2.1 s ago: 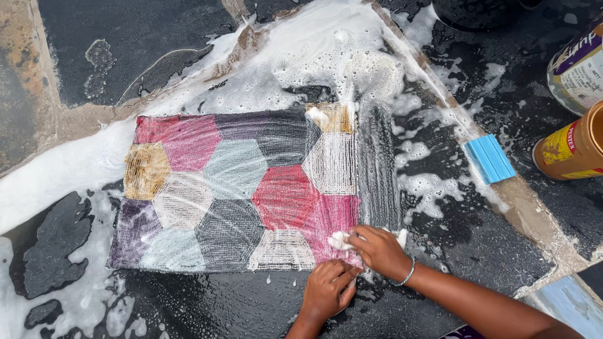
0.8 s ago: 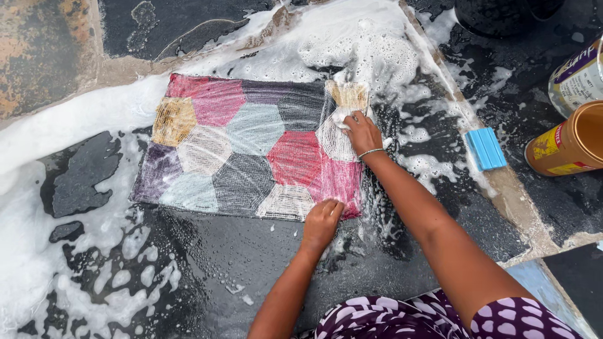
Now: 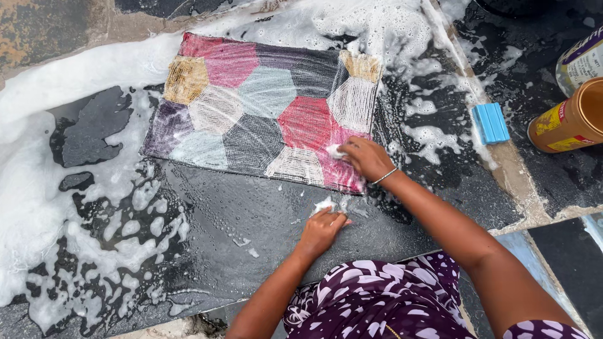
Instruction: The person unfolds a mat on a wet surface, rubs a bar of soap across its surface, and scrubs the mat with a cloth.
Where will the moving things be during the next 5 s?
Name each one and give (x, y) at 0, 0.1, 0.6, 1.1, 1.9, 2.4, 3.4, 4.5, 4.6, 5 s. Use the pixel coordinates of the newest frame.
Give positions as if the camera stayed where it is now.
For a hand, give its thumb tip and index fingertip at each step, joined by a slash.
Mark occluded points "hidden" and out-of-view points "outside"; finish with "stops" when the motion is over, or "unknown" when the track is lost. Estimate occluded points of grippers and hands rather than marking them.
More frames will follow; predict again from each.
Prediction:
hexagon-patterned multicolour mat: (263, 112) (263, 112) (262, 114) (259, 111) (256, 108) (260, 109) (277, 115) (312, 132) (312, 130) (302, 126)
small white scrubbing cloth: (338, 152) (332, 163) (305, 167) (315, 121) (296, 127) (312, 94) (373, 150) (433, 128) (432, 136) (292, 134)
left hand: (348, 223)/(344, 220) (338, 216)/(334, 211) (278, 138)/(260, 120) (271, 133)/(254, 116) (268, 132)/(252, 116) (257, 132)/(252, 117) (333, 190)/(330, 162) (321, 183)/(319, 161) (268, 183)/(259, 164) (214, 203)/(192, 204)
right hand: (344, 159)/(340, 152) (338, 168)/(335, 161) (311, 170)/(314, 168) (324, 126)/(321, 124) (301, 129)/(303, 129) (322, 100)/(318, 97) (360, 164)/(384, 134) (422, 146)/(441, 125) (430, 146)/(441, 136) (293, 145)/(295, 140)

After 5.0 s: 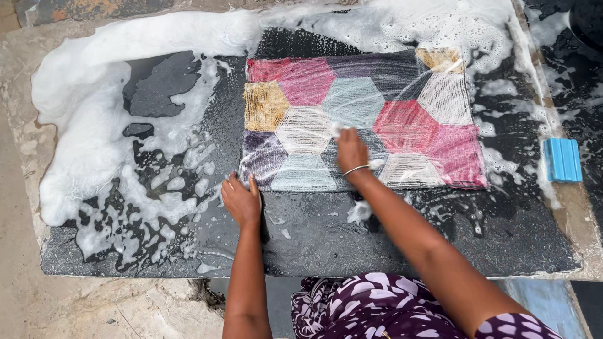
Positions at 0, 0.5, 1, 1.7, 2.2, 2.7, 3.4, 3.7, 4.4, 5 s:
small white scrubbing cloth: (340, 130) (459, 121) (411, 101) (450, 84) (325, 81) (247, 147) (377, 59) (385, 77) (326, 127) (404, 144)
left hand: (253, 177)/(233, 174) (246, 179)/(239, 180) (244, 179)/(236, 181) (242, 176)/(235, 178) (242, 180)/(232, 173) (242, 175)/(233, 172) (246, 181)/(237, 178) (243, 181)/(235, 179) stops
right hand: (339, 141)/(342, 137) (441, 126)/(446, 121) (416, 115)/(414, 107) (443, 89)/(441, 83) (331, 85)/(334, 87) (259, 145)/(249, 147) (382, 65)/(379, 57) (387, 87)/(389, 80) (327, 137)/(325, 128) (404, 157)/(407, 151)

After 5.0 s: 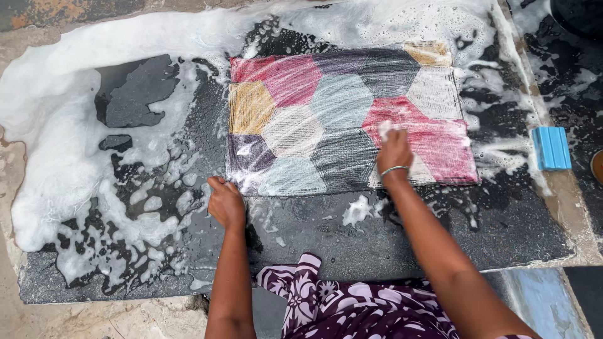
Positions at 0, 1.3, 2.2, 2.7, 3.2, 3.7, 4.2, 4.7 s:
small white scrubbing cloth: (387, 130) (380, 144) (355, 178) (314, 188) (379, 186) (468, 163) (452, 163) (290, 178)
right hand: (389, 143)/(390, 136) (382, 158)/(384, 150) (357, 187)/(361, 181) (313, 201)/(318, 194) (377, 189)/(382, 182) (462, 163)/(471, 163) (448, 165)/(455, 165) (297, 183)/(295, 182)

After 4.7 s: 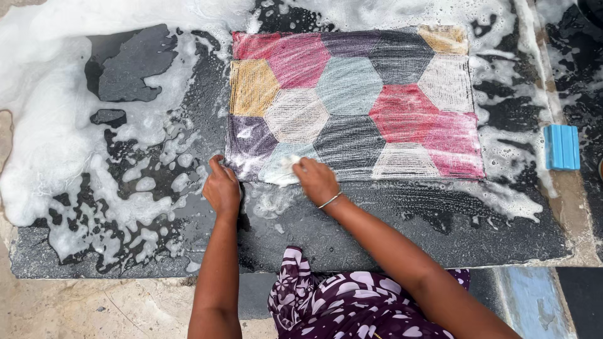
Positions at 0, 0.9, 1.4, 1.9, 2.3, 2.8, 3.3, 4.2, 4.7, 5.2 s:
small white scrubbing cloth: (291, 164) (413, 64) (229, 111) (225, 123) (459, 75) (335, 133) (290, 161) (443, 107) (439, 102) (444, 108)
left hand: (223, 170)/(217, 159) (222, 166)/(212, 153) (227, 167)/(201, 151) (229, 160)/(200, 144) (226, 170)/(200, 155) (225, 172)/(197, 155) (217, 170)/(191, 155) (209, 196)/(202, 176) (216, 226)/(199, 204) (243, 156)/(227, 139)
right hand: (298, 170)/(296, 169) (413, 77)/(417, 69) (239, 111)/(236, 111) (239, 123)/(235, 122) (454, 84)/(463, 76) (338, 143)/(341, 138) (304, 172)/(305, 166) (444, 116)/(451, 111) (438, 112)/(445, 107) (443, 117)/(451, 115)

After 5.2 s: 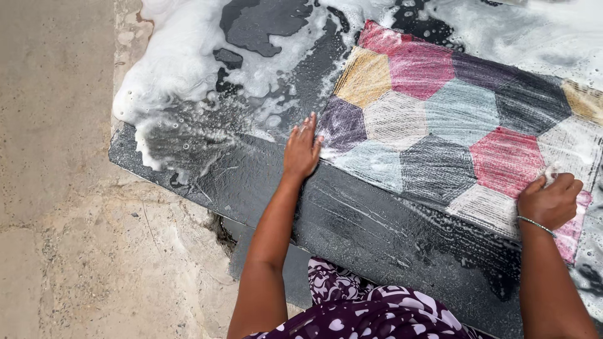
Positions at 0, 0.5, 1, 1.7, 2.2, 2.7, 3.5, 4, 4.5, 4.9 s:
hexagon-patterned multicolour mat: (460, 136) (459, 138) (466, 141) (461, 140) (461, 138) (461, 139) (458, 140) (459, 135) (436, 128) (420, 114)
small white scrubbing cloth: (549, 176) (548, 178) (349, 125) (336, 111) (385, 81) outside (498, 165) outside (525, 259) (532, 204)
left hand: (322, 137)/(314, 115) (332, 130)/(324, 112) (326, 129)/(321, 118) (323, 131)/(324, 116) (325, 131)/(326, 114) (326, 133)/(327, 117) (323, 131)/(325, 119) (334, 144)/(307, 139) (299, 71)/(292, 62) (478, 241)/(491, 197)
right hand: (543, 185)/(554, 186) (541, 182)/(553, 185) (355, 138)/(354, 134) (354, 112)/(352, 109) (389, 89)/(391, 86) (583, 116)/(600, 106) (497, 174)/(501, 169) outside (530, 267)/(535, 257) (531, 211)/(535, 202)

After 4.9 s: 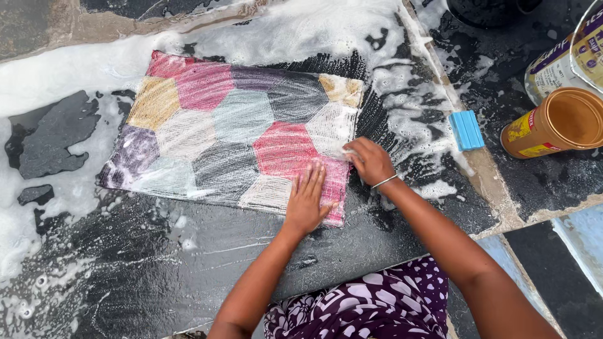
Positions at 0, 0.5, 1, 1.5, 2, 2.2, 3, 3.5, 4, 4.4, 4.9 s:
small white scrubbing cloth: (348, 152) (338, 84) (356, 64) (343, 86) (312, 164) (336, 61) (301, 138) (306, 85) (322, 59) (316, 155) (338, 79)
left hand: (339, 203)/(322, 166) (335, 213)/(291, 171) (338, 216)/(294, 174) (339, 217)/(293, 174) (338, 212)/(291, 172) (338, 214)/(292, 172) (342, 211)/(295, 172) (343, 210)/(294, 173) (339, 211)/(295, 174) (345, 210)/(296, 169) (330, 200)/(332, 194)
right hand: (351, 157)/(348, 149) (343, 90)/(345, 86) (360, 72)/(360, 65) (347, 96)/(342, 95) (317, 165)/(313, 164) (339, 68)/(338, 65) (309, 143)/(307, 142) (312, 89)/(311, 90) (326, 64)/(324, 59) (323, 155)/(319, 155) (339, 90)/(344, 71)

